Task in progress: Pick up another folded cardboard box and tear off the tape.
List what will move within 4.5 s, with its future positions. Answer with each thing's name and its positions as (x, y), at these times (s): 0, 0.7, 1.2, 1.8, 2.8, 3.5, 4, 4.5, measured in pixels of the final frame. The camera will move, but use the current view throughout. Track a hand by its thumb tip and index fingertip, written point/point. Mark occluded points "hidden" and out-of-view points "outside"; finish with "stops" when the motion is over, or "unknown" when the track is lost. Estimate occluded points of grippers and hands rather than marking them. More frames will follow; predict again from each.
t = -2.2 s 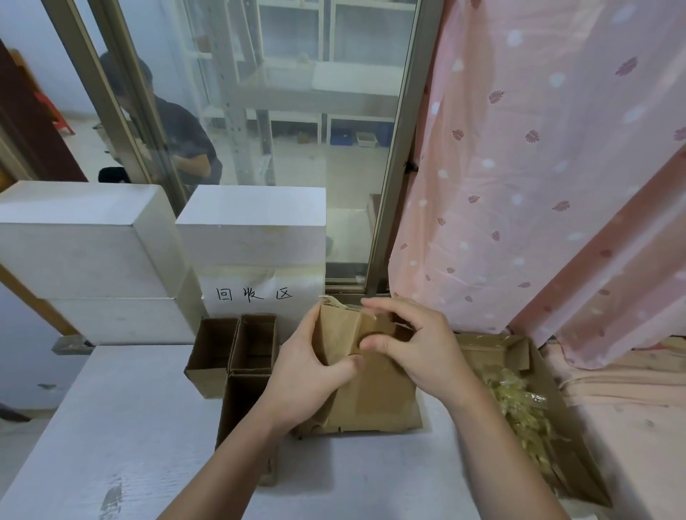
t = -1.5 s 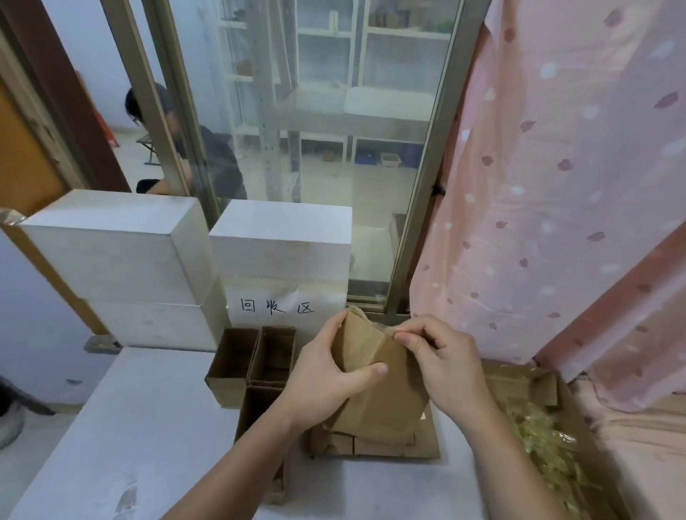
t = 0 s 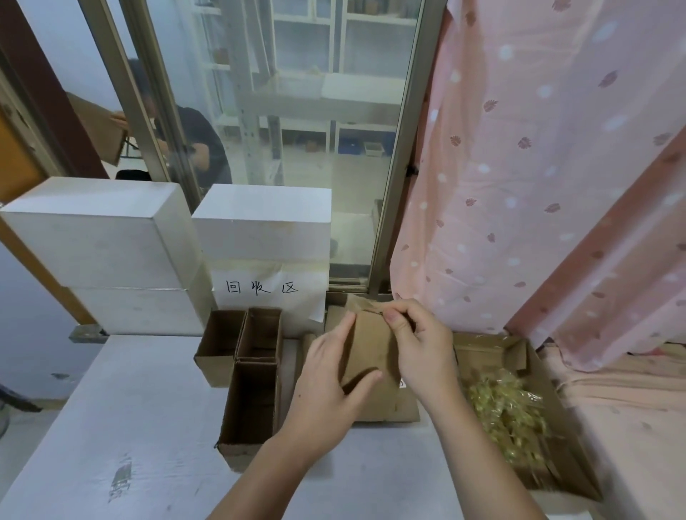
small brown cardboard box: (370, 359) (356, 382) (346, 373) (345, 369) (346, 355) (351, 348) (351, 338) (351, 333)
left hand: (382, 371)/(351, 308) (377, 400)/(340, 305) (384, 390)/(346, 314) (388, 391)/(356, 321) (382, 369)/(350, 305) (385, 364)/(354, 302) (377, 362)/(346, 295) (378, 359)/(348, 292)
right hand: (390, 311)/(378, 313) (376, 347)/(368, 338) (368, 344)/(369, 346) (373, 340)/(380, 350) (369, 335)/(370, 326) (381, 318)/(377, 327) (389, 296)/(381, 305) (374, 309)/(368, 307)

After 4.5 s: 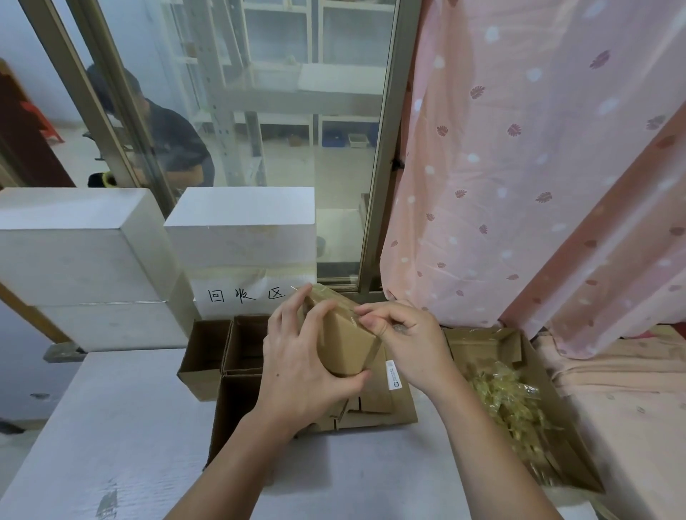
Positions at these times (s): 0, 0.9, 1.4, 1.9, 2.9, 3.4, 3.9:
small brown cardboard box: (341, 345) (346, 360) (344, 357) (337, 372) (336, 384) stops
strip of yellowish clear tape: (352, 311) (359, 326) (356, 322) (354, 338) (355, 355) (348, 352) (348, 344)
left hand: (370, 372)/(336, 301) (382, 383)/(348, 314) (372, 385)/(342, 319) (365, 402)/(334, 323) (359, 421)/(334, 336) (356, 422)/(335, 339) (352, 415)/(332, 332)
right hand: (364, 318)/(357, 316) (371, 351)/(371, 341) (376, 337)/(373, 347) (378, 351)/(357, 332) (382, 370)/(361, 341) (363, 368)/(354, 371) (371, 352)/(364, 360)

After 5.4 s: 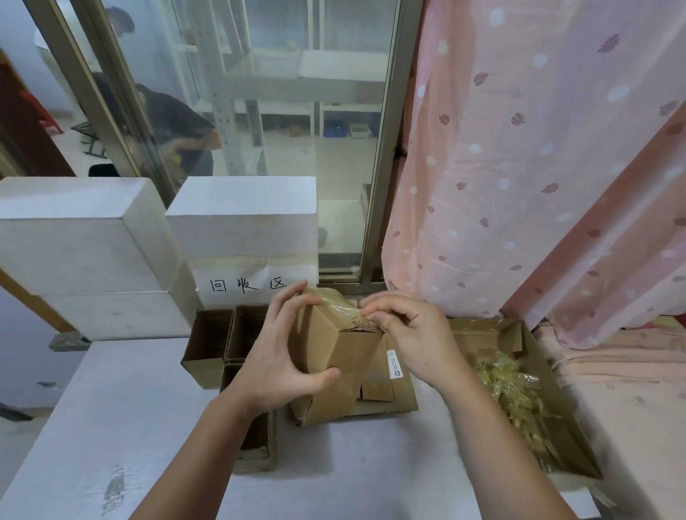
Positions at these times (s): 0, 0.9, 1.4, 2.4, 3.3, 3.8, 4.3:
small brown cardboard box: (333, 354) (338, 341) (327, 341) (330, 335) (327, 343) stops
strip of yellowish clear tape: (352, 314) (343, 321) (333, 330) (352, 308) (347, 316) (342, 324) (343, 311)
left hand: (337, 372)/(324, 301) (349, 374)/(318, 309) (338, 375)/(311, 312) (335, 374)/(306, 308) (330, 384)/(312, 316) (321, 388)/(308, 317) (321, 374)/(302, 307)
right hand: (372, 314)/(361, 311) (367, 321)/(351, 312) (339, 327)/(330, 310) (365, 306)/(354, 299) (337, 333)/(342, 309) (327, 334)/(338, 323) (345, 311)/(339, 307)

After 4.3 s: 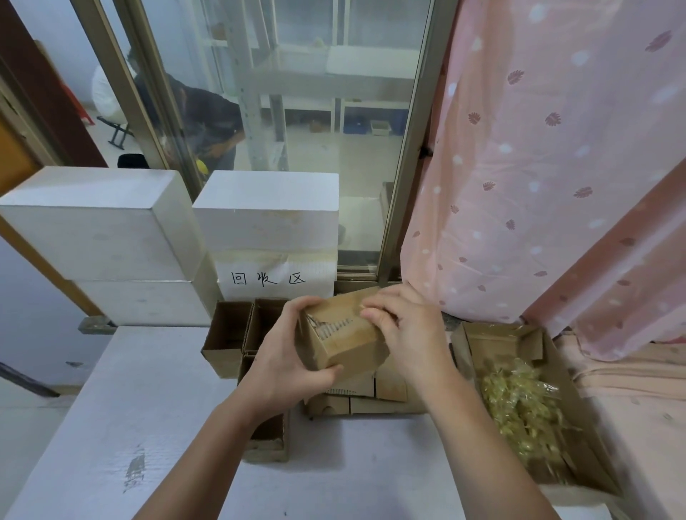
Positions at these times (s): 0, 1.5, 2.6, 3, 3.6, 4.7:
small brown cardboard box: (343, 338) (343, 324) (340, 342) (327, 337) (346, 352) (356, 343)
strip of yellowish clear tape: (364, 310) (379, 292) (374, 299) (355, 310) (362, 323) (390, 315)
left hand: (340, 372)/(324, 304) (348, 363)/(333, 308) (322, 335)/(312, 298) (369, 357)/(320, 307) (371, 378)/(341, 315) (372, 369)/(349, 301)
right hand: (366, 310)/(360, 306) (393, 299)/(387, 301) (377, 326)/(387, 330) (360, 335)/(363, 341) (363, 336)/(357, 311) (381, 315)/(385, 289)

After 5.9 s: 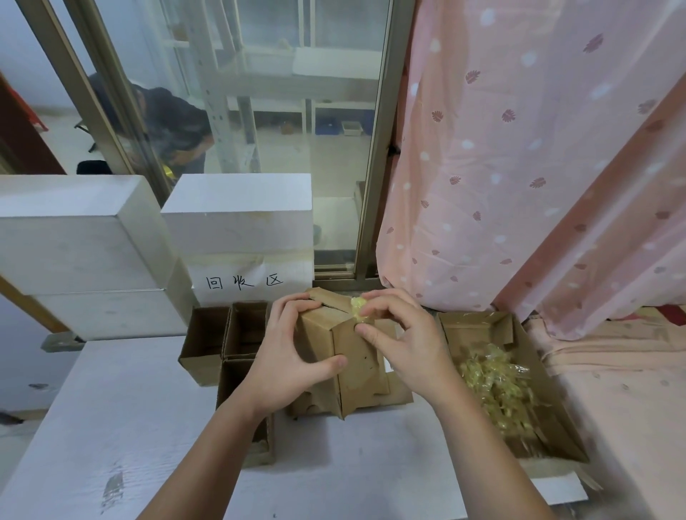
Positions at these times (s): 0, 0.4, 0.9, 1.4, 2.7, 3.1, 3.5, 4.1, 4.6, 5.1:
small brown cardboard box: (343, 354) (354, 352) (351, 346) (349, 347) (378, 338) (380, 341) (382, 347) (397, 342) (440, 355) (458, 356)
strip of yellowish clear tape: (359, 308) (370, 300) (366, 297) (362, 293) (417, 310) (413, 323) (412, 319) (423, 318) (474, 338) (495, 339)
left hand: (344, 359)/(321, 302) (356, 354)/(333, 300) (346, 349)/(326, 296) (338, 347)/(323, 298) (398, 362)/(371, 289) (391, 353)/(382, 303) (394, 351)/(381, 309) (417, 359)/(414, 309) (459, 378)/(454, 330) (479, 382)/(472, 337)
right hand: (360, 327)/(361, 317) (361, 319)/(369, 304) (371, 310)/(371, 298) (373, 299)/(362, 292) (406, 313)/(400, 302) (404, 326)/(399, 315) (406, 326)/(415, 303) (430, 327)/(422, 313) (464, 340)/(474, 330) (501, 346)/(500, 343)

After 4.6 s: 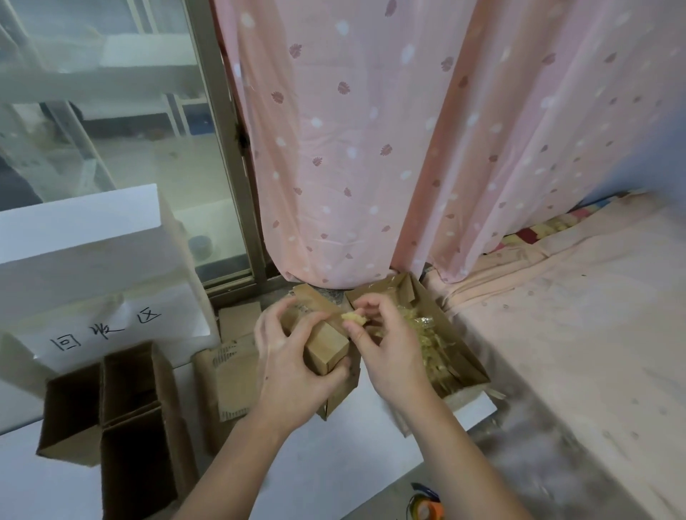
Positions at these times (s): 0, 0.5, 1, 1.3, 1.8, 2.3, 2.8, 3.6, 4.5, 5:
small brown cardboard box: (326, 345) (347, 338) (350, 323) (343, 317) (344, 327) (352, 312) (345, 317) (356, 325) (360, 333) (329, 358)
strip of yellowish clear tape: (354, 317) (377, 310) (373, 308) (372, 307) (381, 305) (381, 304) (362, 307) (383, 320) (419, 365) hidden
left hand: (349, 361)/(335, 315) (370, 356)/(356, 315) (372, 340)/(359, 304) (371, 337)/(357, 300) (363, 345)/(351, 304) (373, 333)/(351, 295) (363, 326)/(342, 296) (381, 335)/(356, 304) (381, 352)/(359, 317) (352, 373)/(330, 338)
right hand: (346, 322)/(352, 309) (383, 315)/(380, 313) (380, 312)/(379, 291) (370, 313)/(367, 302) (383, 308)/(379, 300) (381, 306)/(372, 297) (358, 313)/(358, 289) (382, 325)/(372, 317) (410, 366)/(414, 365) (398, 350)/(389, 339)

